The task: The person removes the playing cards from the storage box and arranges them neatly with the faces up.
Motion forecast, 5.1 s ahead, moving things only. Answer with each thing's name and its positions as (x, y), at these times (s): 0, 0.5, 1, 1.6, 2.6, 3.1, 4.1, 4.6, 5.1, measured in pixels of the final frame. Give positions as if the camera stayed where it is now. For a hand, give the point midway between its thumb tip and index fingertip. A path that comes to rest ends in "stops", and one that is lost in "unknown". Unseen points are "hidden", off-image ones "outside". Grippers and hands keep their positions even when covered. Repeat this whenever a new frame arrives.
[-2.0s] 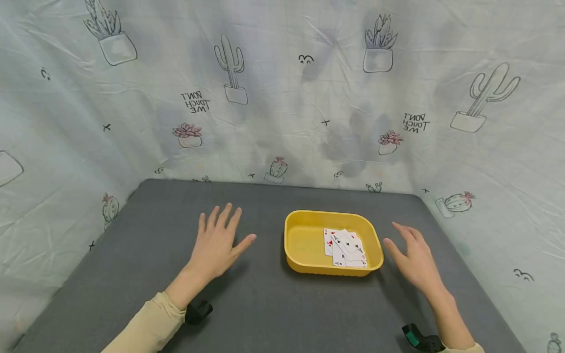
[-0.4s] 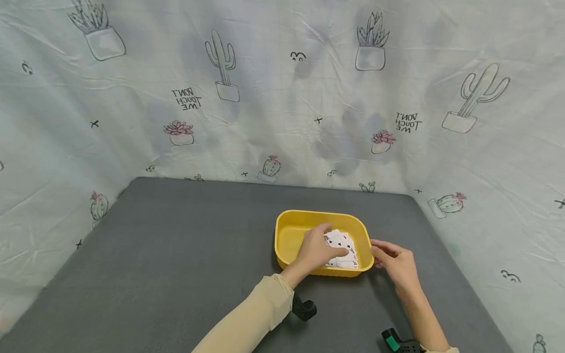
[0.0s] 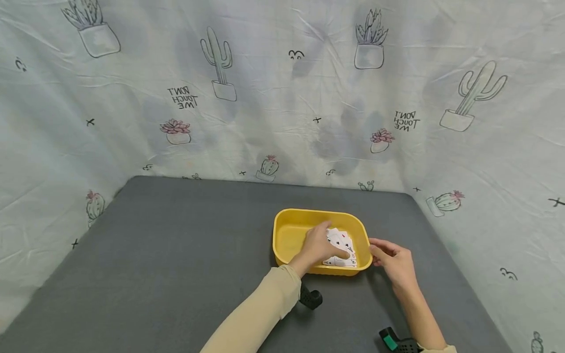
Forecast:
black ace card with small framed pip: (340, 249) (344, 246) (344, 242) (343, 236) (252, 240) (253, 241) (248, 248) (258, 243) (258, 243)
left hand: (338, 239) (340, 243) (339, 240) (336, 235) (243, 242) (245, 241) (239, 247) (260, 225) (332, 235)

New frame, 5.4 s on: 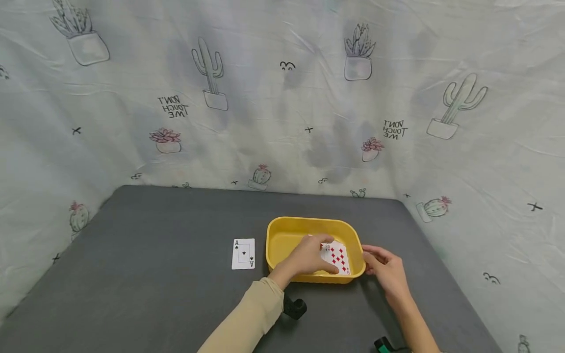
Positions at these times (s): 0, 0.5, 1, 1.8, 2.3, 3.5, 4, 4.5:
nine of diamonds card: (339, 259) (338, 257) (336, 256) (339, 258) (339, 257) (330, 234) (265, 232) (218, 240)
left hand: (334, 257) (332, 258) (328, 255) (333, 257) (334, 257) (320, 235) (254, 235) (206, 246)

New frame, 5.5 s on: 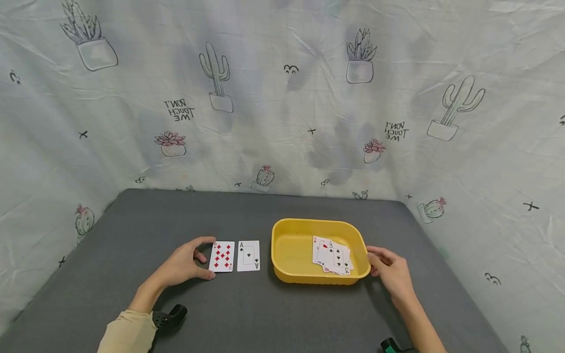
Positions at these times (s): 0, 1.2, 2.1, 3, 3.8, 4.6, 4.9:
three of spades card: (339, 258) (339, 258) (339, 258) (339, 260) (338, 252) (321, 244) (287, 248)
left hand: (211, 259) (211, 258) (327, 252) (331, 259) (331, 252) (310, 246) (275, 253)

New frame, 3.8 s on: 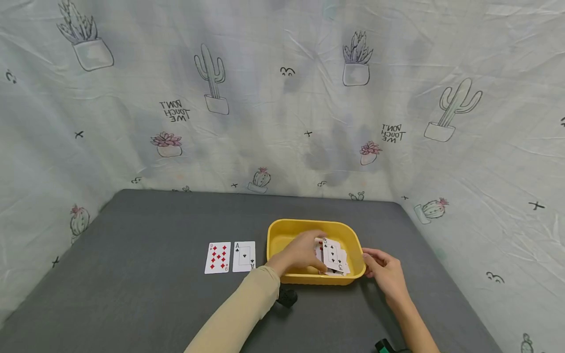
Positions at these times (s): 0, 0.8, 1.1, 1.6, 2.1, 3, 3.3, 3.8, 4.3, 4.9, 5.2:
three of spades card: (332, 255) (314, 247) (280, 251) (220, 252) (197, 254) (189, 258) (189, 258) (189, 260) (190, 266) stops
left hand: (326, 254) (304, 249) (268, 255) (207, 257) (182, 257) (176, 259) (176, 258) (176, 259) (182, 250) (298, 241) (317, 247)

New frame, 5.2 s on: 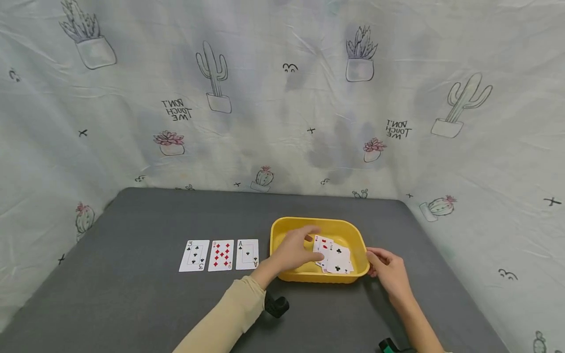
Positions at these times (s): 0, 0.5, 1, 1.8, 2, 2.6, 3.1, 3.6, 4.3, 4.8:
two of clubs card: (338, 260) (338, 260) (339, 263) (339, 262) (337, 254) (235, 252) (165, 266) (163, 275) (162, 277) (165, 281)
left hand: (321, 245) (330, 260) (331, 261) (332, 260) (329, 252) (223, 249) (153, 261) (149, 269) (150, 268) (153, 258)

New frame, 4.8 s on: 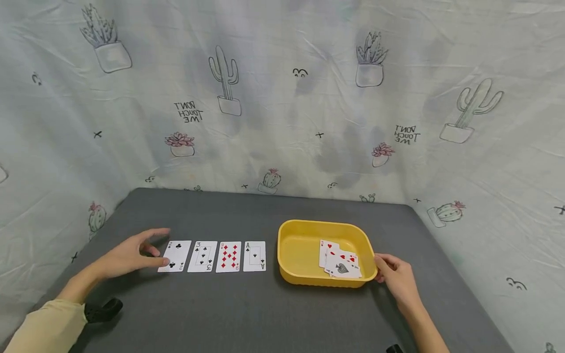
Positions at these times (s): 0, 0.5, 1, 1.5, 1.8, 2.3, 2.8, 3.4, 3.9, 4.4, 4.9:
ace of spades card with large ornate pip: (342, 268) (342, 268) (342, 268) (342, 268) (341, 267) (328, 257) (328, 258) (329, 259) (326, 241) (274, 229) (221, 229)
left hand: (164, 246) (219, 231) (307, 238) (335, 253) (333, 260) (324, 259) (326, 260) (326, 257) (325, 243) (270, 228) (215, 230)

